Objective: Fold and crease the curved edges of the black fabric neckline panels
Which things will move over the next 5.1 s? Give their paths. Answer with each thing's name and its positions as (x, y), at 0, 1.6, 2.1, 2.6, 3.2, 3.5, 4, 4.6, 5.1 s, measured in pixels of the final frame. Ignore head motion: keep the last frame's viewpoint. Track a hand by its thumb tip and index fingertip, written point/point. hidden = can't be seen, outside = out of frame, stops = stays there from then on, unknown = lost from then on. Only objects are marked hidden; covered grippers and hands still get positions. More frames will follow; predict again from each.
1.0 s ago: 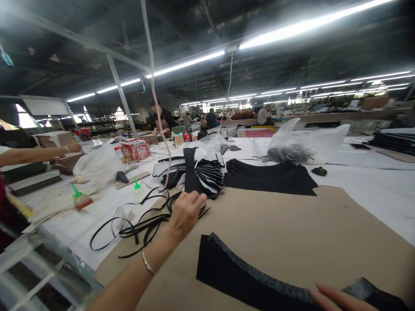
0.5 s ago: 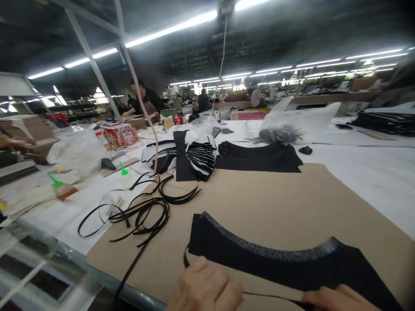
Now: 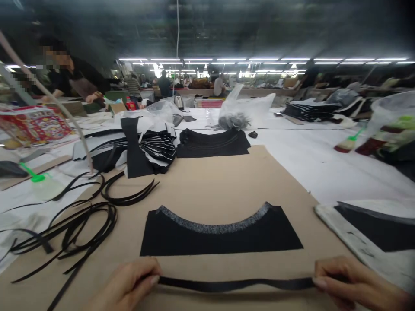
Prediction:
thin black strip: (233, 284) hidden (178, 307) (207, 263) (208, 259) (207, 258) (208, 259) stops
left hand: (160, 276)/(158, 291) (159, 285)/(168, 263) (170, 286)/(178, 283) (154, 238)/(155, 242) (158, 230)/(159, 235) (159, 228)/(160, 234) (159, 229)/(161, 234) (159, 229)/(160, 235) (156, 230)/(160, 236)

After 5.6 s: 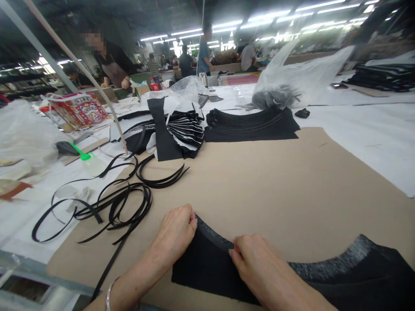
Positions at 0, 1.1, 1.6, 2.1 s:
thin black strip: (258, 265) (271, 271) (275, 270) (274, 269)
left hand: (189, 220)/(192, 223) (220, 271)/(234, 256) (226, 271)/(238, 256) (219, 270)/(237, 258)
right hand: (238, 248)/(238, 262) (272, 267)/(290, 289) (283, 269)/(291, 287) (279, 270)/(295, 282)

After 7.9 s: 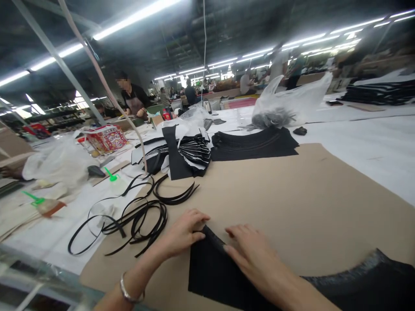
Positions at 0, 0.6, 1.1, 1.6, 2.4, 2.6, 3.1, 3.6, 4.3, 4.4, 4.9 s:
black fabric neckline panel with grey curved edge: (289, 295) (277, 288) (277, 288) (278, 286) (273, 282) (271, 278) (255, 271) (265, 274) (290, 295) (287, 296) (286, 296)
left hand: (200, 233)/(210, 220) (197, 246)/(208, 239) (194, 247)/(206, 238) (193, 245)/(205, 239) (189, 246)/(202, 236) (189, 246)/(200, 236) (186, 250)/(199, 239) (186, 250)/(199, 241) (201, 240)/(213, 238) (205, 243)/(216, 241) (207, 241)/(219, 250)
right hand: (230, 246)/(225, 235) (215, 240)/(212, 240) (214, 241)/(206, 240) (216, 247)/(204, 236) unknown

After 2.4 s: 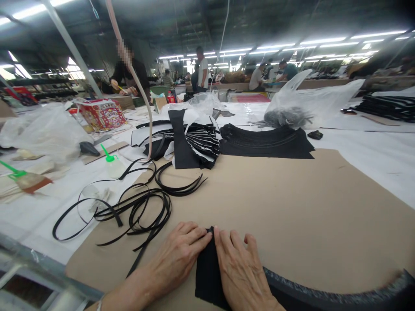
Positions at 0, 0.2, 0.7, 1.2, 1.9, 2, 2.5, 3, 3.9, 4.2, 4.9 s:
black fabric neckline panel with grey curved edge: (305, 302) (300, 296) (277, 284) (292, 291) outside outside outside outside outside outside outside
left hand: (200, 247)/(215, 237) (200, 247)/(214, 237) (197, 251)/(212, 240) (196, 252)/(212, 242) (216, 242)/(230, 241) (220, 246)/(233, 245) (222, 243)/(235, 255) (225, 250)/(235, 254) (215, 259)/(237, 252) (238, 261)/(250, 252) (244, 275)/(257, 272)

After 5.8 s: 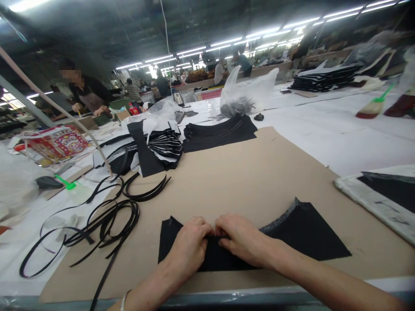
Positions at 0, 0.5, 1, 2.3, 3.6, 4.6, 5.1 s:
left hand: (200, 240)/(214, 241) (204, 239)/(217, 244) (206, 249)/(217, 240) (207, 255)/(218, 237) (200, 245)/(203, 231) (231, 249)/(247, 247) (235, 270)/(249, 248)
right hand: (224, 242)/(222, 241) (227, 241)/(222, 241) (229, 242)/(228, 250) (234, 252)/(224, 249) (240, 249)/(234, 239) (262, 244)/(254, 244) (260, 246)/(258, 252)

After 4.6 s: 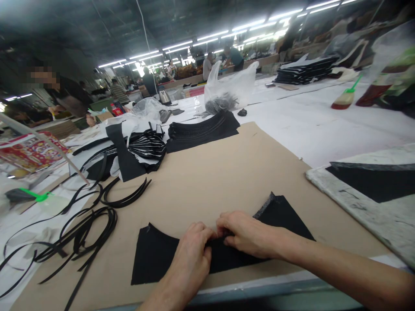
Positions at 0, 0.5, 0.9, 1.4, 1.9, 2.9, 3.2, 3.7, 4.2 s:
black fabric neckline panel with grey curved edge: (214, 255) (215, 256) (217, 257) (215, 258) (215, 259) (218, 261) stops
left hand: (202, 249)/(218, 245) (205, 269)/(219, 247) (201, 266)/(212, 244) (213, 255)/(224, 239) (220, 249)/(236, 239) (217, 261)/(230, 240) (220, 271)/(230, 248) (191, 263)/(204, 245) (176, 256)/(183, 241)
right hand: (232, 241)/(224, 242) (229, 243)/(228, 250) (232, 243)/(226, 244) (234, 246)/(233, 244) (245, 240)/(240, 243) (250, 244)/(238, 244) (248, 247)/(233, 245) stops

